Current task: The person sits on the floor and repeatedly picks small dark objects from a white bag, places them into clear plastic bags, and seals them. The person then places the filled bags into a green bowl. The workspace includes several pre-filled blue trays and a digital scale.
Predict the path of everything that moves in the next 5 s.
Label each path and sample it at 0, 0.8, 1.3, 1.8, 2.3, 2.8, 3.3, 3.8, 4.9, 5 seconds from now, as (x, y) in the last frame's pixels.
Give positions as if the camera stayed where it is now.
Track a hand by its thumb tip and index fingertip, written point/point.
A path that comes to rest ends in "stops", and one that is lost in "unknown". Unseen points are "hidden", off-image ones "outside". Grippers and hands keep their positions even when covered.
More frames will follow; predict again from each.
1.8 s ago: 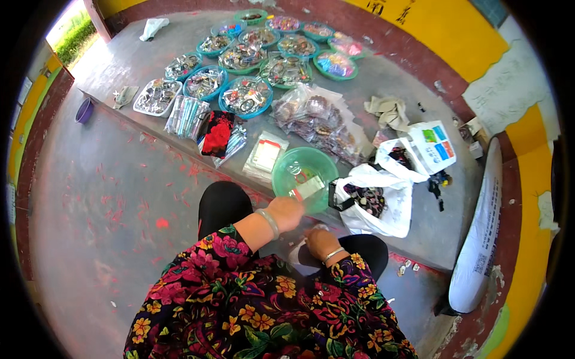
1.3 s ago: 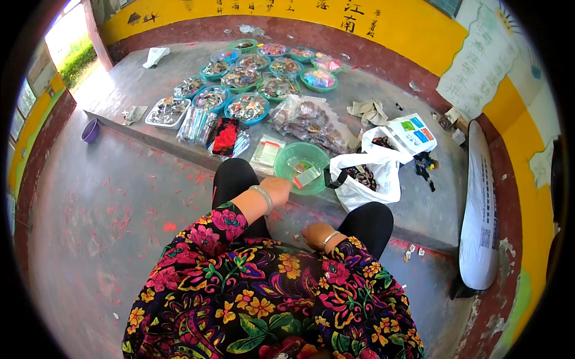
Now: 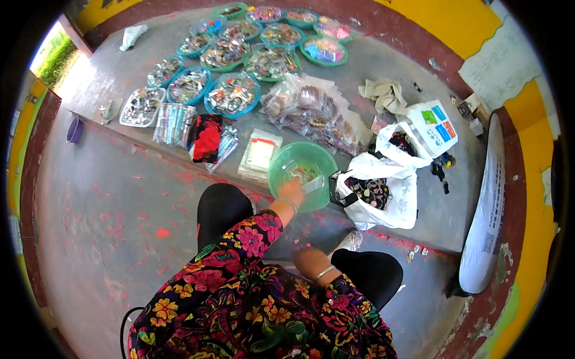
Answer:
small stack of clear plastic bags with red strip: (312, 186) (319, 174) (340, 182) (321, 220) (319, 224) (309, 233) (299, 228) (301, 226) (299, 230) (297, 228)
left hand: (300, 189)/(298, 183) (304, 176)/(301, 167) (199, 183)/(200, 180) (210, 229)/(208, 228) (151, 225)/(146, 216) (263, 220)/(269, 211) (302, 214)/(308, 212) (305, 217)/(309, 215) (300, 217)/(305, 214) (300, 216)/(304, 212)
right hand: (295, 260)/(297, 257) (332, 175)/(331, 176) (357, 181)/(356, 182) (341, 213)/(341, 214) (337, 215)/(338, 217) (326, 221)/(323, 221) (319, 215)/(319, 217) (315, 214)/(316, 217) (353, 206)/(347, 207) (357, 205)/(351, 206)

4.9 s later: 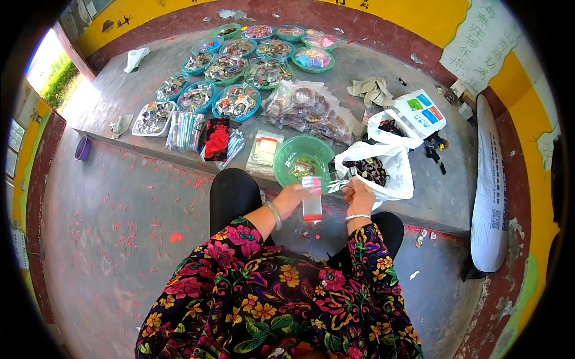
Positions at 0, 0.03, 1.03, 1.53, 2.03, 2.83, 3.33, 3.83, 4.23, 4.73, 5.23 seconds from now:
small stack of clear plastic bags with red strip: (312, 199) (310, 198) (240, 195) (252, 135) (271, 147) (265, 150) stops
single clear plastic bag: (339, 186) (343, 180) (330, 189) (335, 182) (336, 189) (326, 188) (329, 197) (328, 196) (327, 196) (328, 195) (322, 192)
left hand: (312, 190)/(316, 189) (311, 190)/(316, 188) (243, 187)/(247, 170) (248, 127)/(247, 127) (259, 140)/(258, 139) (315, 180)/(320, 176) (325, 199)/(328, 203) (324, 194)/(327, 193) (325, 198)/(330, 199) (324, 197)/(327, 200) (321, 194)/(322, 197)
right hand: (358, 177)/(353, 179) (361, 176)/(357, 178) (353, 181)/(351, 185) (348, 183)/(346, 186) (347, 189)/(344, 193) (342, 190)/(341, 190) (334, 204)/(333, 203) (336, 202)/(336, 202) (335, 201)/(335, 202) (332, 203)/(332, 204) (326, 204)/(327, 207)

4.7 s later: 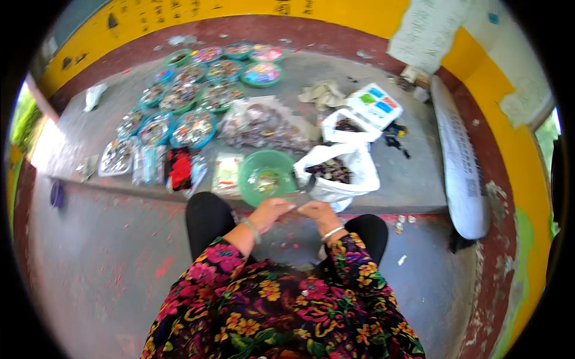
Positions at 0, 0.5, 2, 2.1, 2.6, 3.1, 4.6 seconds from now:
single clear plastic bag: (295, 203) (288, 201) (296, 204) (295, 205) (298, 210) (298, 206) (301, 221)
left hand: (291, 206)/(295, 209) (288, 204)/(290, 206) (288, 208)/(283, 205) (287, 208)/(284, 205) (292, 216)/(294, 211) (296, 214)/(295, 202) (297, 231)/(300, 229)
right hand: (300, 210)/(300, 211) (295, 212)/(297, 215) (309, 202)/(308, 196) (307, 205)/(305, 198) (301, 205)/(299, 209) (306, 206)/(306, 204) (302, 215)/(304, 218)

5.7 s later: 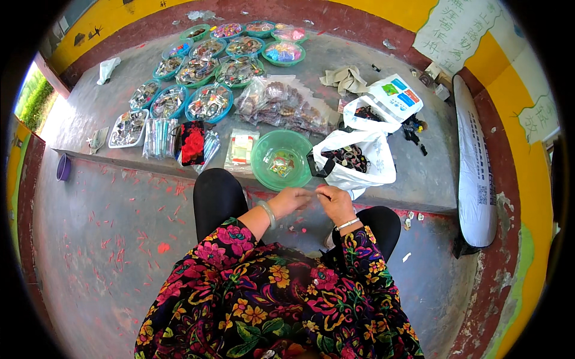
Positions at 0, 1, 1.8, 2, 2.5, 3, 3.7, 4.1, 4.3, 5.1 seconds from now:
single clear plastic bag: (312, 195) (311, 174) (306, 174) (305, 176) (308, 172) (306, 177) (307, 182) (307, 184) (305, 186) (304, 175)
dark hair tie with pale ornament: hidden hidden hidden (357, 165) (340, 157) (309, 163) (310, 170) (310, 171) (311, 168) (307, 167)
left hand: (310, 198)/(314, 196) (307, 177)/(307, 175) (301, 174)/(304, 169) (301, 174)/(302, 171) (304, 173)/(305, 174) (305, 177)/(302, 181) (310, 182)/(310, 182) (311, 178)/(313, 177) (311, 182)/(314, 175) (311, 174)/(314, 166)
right hand: (321, 195)/(319, 190) (326, 178)/(319, 166) (353, 165)/(357, 164) (360, 163)/(362, 161) (346, 155)/(345, 154) (311, 170)/(315, 167) (316, 172)/(317, 168) (316, 175)/(317, 173) (317, 173)/(320, 175) (323, 163)/(323, 161)

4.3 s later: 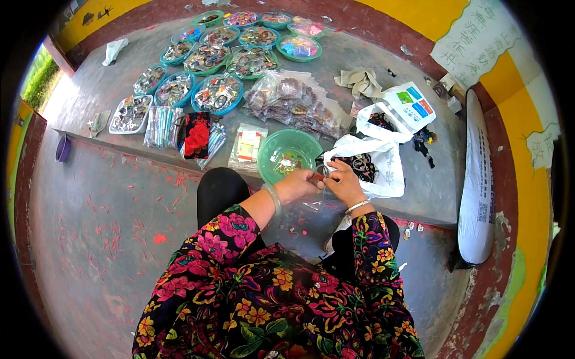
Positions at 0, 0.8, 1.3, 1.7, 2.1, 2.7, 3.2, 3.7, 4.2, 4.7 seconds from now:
single clear plastic bag: (314, 193) (313, 182) (317, 181) (320, 185) (321, 180) (323, 186) (321, 182) (321, 187) (320, 177) (323, 176)
dark hair tie with pale ornament: (322, 174) (317, 173) (318, 177) (319, 183) (320, 180) (323, 184) (321, 180) (321, 186) (320, 179) (323, 179)
left hand: (320, 190)/(324, 182) (321, 181)/(325, 173) (321, 186)/(326, 175) (322, 193)/(327, 178) (318, 190)/(320, 180) (321, 194)/(324, 187) (320, 190)/(324, 182) (321, 193)/(327, 186) (320, 170)/(327, 169) (319, 170)/(326, 172)
right hand: (327, 180)/(330, 182) (334, 171)/(335, 168) (328, 189)/(319, 182) (324, 189)/(322, 195) (329, 178)/(328, 184) (325, 191)/(322, 190) (327, 190)/(320, 187) (324, 194)/(319, 194) (327, 171)/(325, 169) (335, 167)/(331, 167)

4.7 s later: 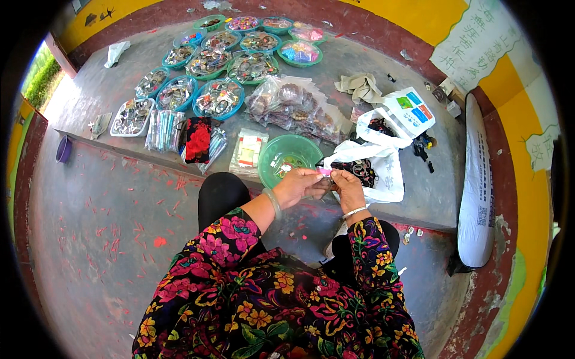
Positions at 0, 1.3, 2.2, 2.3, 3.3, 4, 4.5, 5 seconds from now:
single clear plastic bag: (323, 181) (320, 186) (321, 184) (320, 184) (299, 174) (298, 177) (301, 182) (318, 203)
dark hair tie with pale ornament: (323, 184) (319, 186) hidden hidden (300, 173) (299, 176) (302, 181) (318, 202)
left hand: (319, 175)/(325, 177) (321, 185)/(322, 185) (318, 187)/(322, 181) (319, 187)/(322, 182) (299, 161)/(304, 163) (299, 164)/(304, 166) (301, 168)/(308, 171) (318, 191)/(323, 195)
right hand: (334, 172)/(330, 173) (329, 181)/(330, 180) (325, 184)/(327, 182) (325, 183)/(327, 182) (343, 188)/(343, 187) (315, 233)/(318, 220) (327, 222)/(328, 214) (331, 202)/(329, 200)

